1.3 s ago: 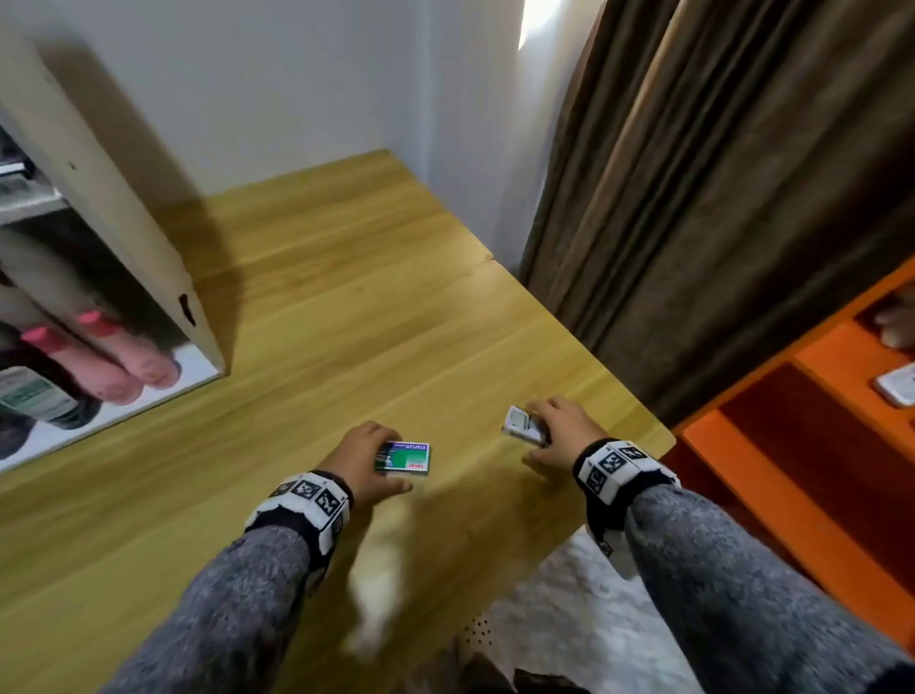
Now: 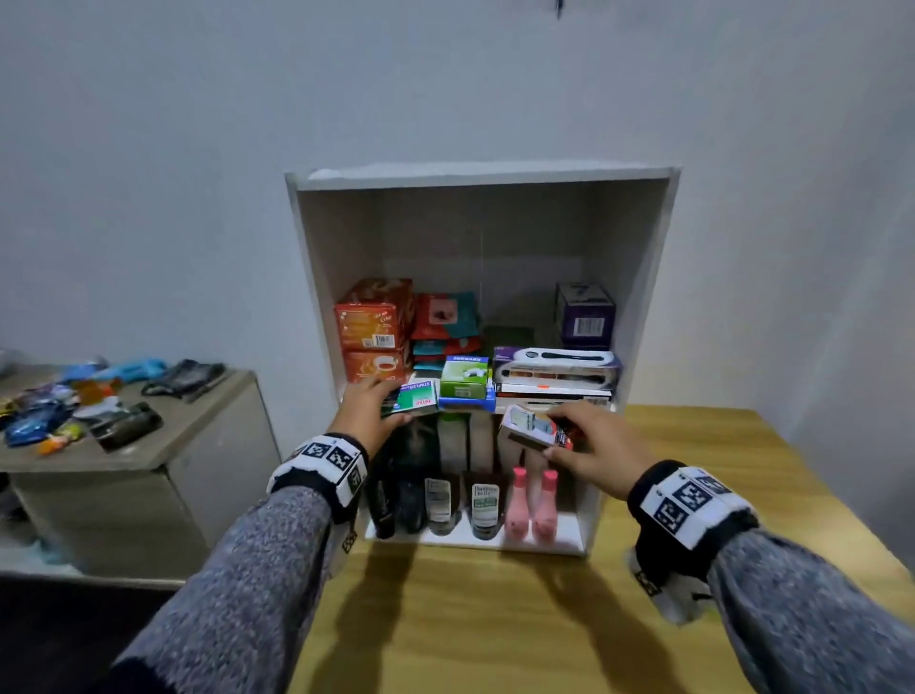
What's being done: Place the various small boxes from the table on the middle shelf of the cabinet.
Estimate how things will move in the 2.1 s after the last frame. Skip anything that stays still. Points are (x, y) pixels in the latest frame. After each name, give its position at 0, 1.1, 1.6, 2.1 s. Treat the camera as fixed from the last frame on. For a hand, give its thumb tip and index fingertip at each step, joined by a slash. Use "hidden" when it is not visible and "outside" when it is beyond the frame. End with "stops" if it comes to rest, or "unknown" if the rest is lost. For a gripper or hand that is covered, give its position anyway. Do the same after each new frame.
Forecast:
small green and blue box: (415, 396) (391, 394) stops
small white and black box: (532, 426) (397, 375) stops
left hand: (407, 416)/(400, 379) (385, 398)/(372, 369) stops
right hand: (545, 451)/(540, 411) (408, 379)/(410, 361) stops

